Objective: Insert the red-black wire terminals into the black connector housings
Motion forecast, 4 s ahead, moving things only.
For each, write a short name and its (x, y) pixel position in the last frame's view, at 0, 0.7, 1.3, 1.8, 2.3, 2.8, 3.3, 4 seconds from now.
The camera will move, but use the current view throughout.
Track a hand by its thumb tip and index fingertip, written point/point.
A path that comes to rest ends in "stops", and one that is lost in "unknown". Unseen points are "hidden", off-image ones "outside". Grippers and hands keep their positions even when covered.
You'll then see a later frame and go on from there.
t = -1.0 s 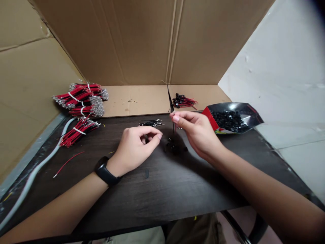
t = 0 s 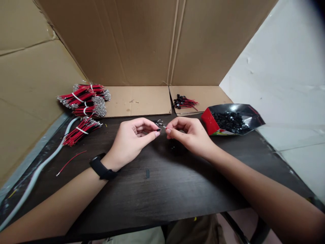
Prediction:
red-black wire pair: (169, 129) (167, 135) (168, 134) (167, 134) (167, 137) (166, 133) stops
right hand: (167, 131)/(167, 133) (166, 135)/(166, 138) (165, 134)/(165, 137) (165, 134)/(165, 138) (165, 137)/(165, 141) (162, 132)/(167, 137) stops

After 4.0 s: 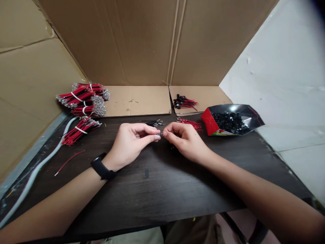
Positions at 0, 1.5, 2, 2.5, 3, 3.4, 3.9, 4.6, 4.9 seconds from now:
red wire with terminal: hidden hidden (187, 117) (178, 124) (168, 138) (166, 136) stops
black wire with terminal: hidden hidden (150, 125) (151, 123) (165, 135) stops
left hand: (162, 137)/(160, 134) (166, 145)/(173, 143) (147, 128)/(150, 126) (152, 125)/(153, 125) (167, 134)/(165, 132) (167, 135)/(166, 133) (170, 132)/(165, 132) (168, 131)/(165, 133) (168, 135)/(168, 136)
right hand: (164, 134)/(165, 138) (192, 121)/(189, 125) (192, 118)/(185, 118) (174, 125)/(174, 126) (166, 137)/(167, 130) (165, 135)/(167, 133) (166, 135)/(164, 130) (166, 134)/(163, 131) (166, 133)/(165, 133)

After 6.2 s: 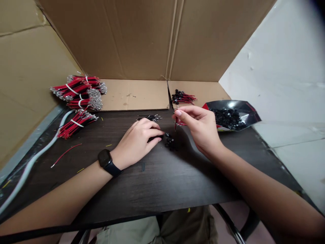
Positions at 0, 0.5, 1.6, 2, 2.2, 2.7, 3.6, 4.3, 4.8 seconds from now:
red wire with terminal: (176, 120) (169, 126) (167, 130) (166, 132) (166, 133) (167, 129) (166, 130) (166, 124) (186, 94)
black wire with terminal: (175, 122) (169, 127) (167, 130) (166, 132) (166, 133) (167, 129) (166, 131) (166, 125) (186, 95)
black connector housing: (163, 136) (160, 124) (160, 126) (161, 128) (162, 130) (161, 127) (162, 130) (157, 122) (180, 92)
left hand: (160, 137)/(165, 136) (161, 124)/(161, 121) (163, 127)/(162, 125) (162, 128)/(162, 127) (163, 130)/(164, 129) (162, 129)/(163, 124) (163, 132)/(165, 128) (158, 125)/(156, 112) (164, 143)/(168, 136)
right hand: (176, 112)/(176, 113) (165, 126)/(166, 128) (164, 129)/(164, 133) (164, 132)/(163, 134) (164, 133)/(163, 135) (162, 129)/(165, 132) (164, 129)/(165, 135) (170, 124)/(168, 126) (187, 94)/(186, 92)

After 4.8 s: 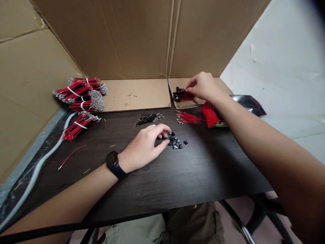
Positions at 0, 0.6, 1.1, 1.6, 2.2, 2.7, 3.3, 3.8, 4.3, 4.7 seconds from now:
red wire with terminal: hidden hidden (183, 113) (180, 112) (165, 128) (165, 129) (165, 129) (166, 130) (166, 130) (166, 133)
black wire with terminal: hidden hidden (146, 118) (147, 118) (160, 124) (162, 127) (164, 127) stops
left hand: (167, 142)/(171, 135) (163, 131)/(165, 131) (145, 118)/(145, 119) (147, 119)/(149, 121) (165, 125)/(165, 128) (169, 128)/(167, 129) (168, 128)/(169, 130) (168, 130)/(169, 131) (166, 128)/(167, 127) (165, 124)/(163, 124)
right hand: (188, 91)/(187, 90) (185, 117)/(183, 119) (187, 114)/(184, 117) (178, 113)/(176, 113) (164, 119)/(166, 119) (165, 119)/(166, 119) (165, 120)/(166, 120) (163, 124)/(165, 123) (162, 124)/(165, 123) (159, 128)/(162, 129)

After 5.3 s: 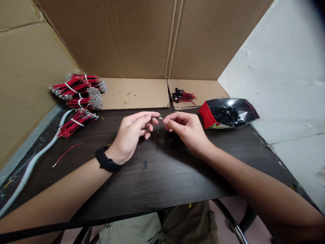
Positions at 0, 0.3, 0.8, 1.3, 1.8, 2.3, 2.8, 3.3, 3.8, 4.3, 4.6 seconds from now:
black connector housing: (152, 118) (152, 117) (158, 120) (158, 118) (158, 119) (158, 119) (158, 120) (159, 121) stops
left hand: (156, 117)/(160, 115) (155, 117)/(157, 110) (162, 122)/(160, 117) (160, 119)/(161, 114) (160, 119)/(160, 116) (161, 121)/(160, 115) (161, 122)/(160, 116) (162, 123)/(160, 117) (163, 125)/(161, 119) stops

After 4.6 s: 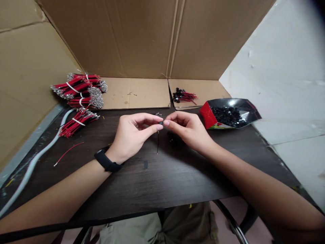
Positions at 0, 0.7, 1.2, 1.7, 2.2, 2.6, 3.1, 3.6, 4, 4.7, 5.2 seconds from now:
red wire with terminal: (167, 124) (166, 126) (166, 125) (167, 119) (189, 92) hidden hidden hidden hidden hidden hidden
black wire with terminal: (167, 125) (166, 127) (166, 126) (167, 121) (189, 93) hidden hidden hidden hidden hidden hidden
black connector housing: (161, 123) (161, 125) (161, 125) (158, 119) (181, 91) hidden hidden hidden hidden hidden hidden
black wire with terminal: (158, 143) (158, 143) (158, 143) (158, 143) (158, 143) (157, 143) (154, 134) (154, 121) (162, 131) (158, 135) (151, 132)
red wire with terminal: hidden hidden hidden hidden hidden hidden (186, 117) (167, 118) (163, 126) (171, 118) (172, 119)
left hand: (166, 126)/(163, 120) (163, 127)/(164, 123) (163, 128)/(163, 123) (161, 123)/(159, 116) (151, 123)/(153, 124) (160, 139)/(161, 133) (152, 131)/(156, 129) (159, 120)/(163, 115) (164, 125)/(164, 122) (158, 147)/(146, 146) (146, 132)/(143, 136)
right hand: (163, 123)/(165, 127) (163, 124)/(167, 130) (164, 124)/(165, 130) (170, 122)/(169, 122) (191, 90)/(189, 91) (185, 111)/(183, 113) (192, 115)/(191, 120) (166, 124)/(165, 120) (159, 130)/(165, 124) (169, 121)/(172, 118) (169, 121)/(173, 119)

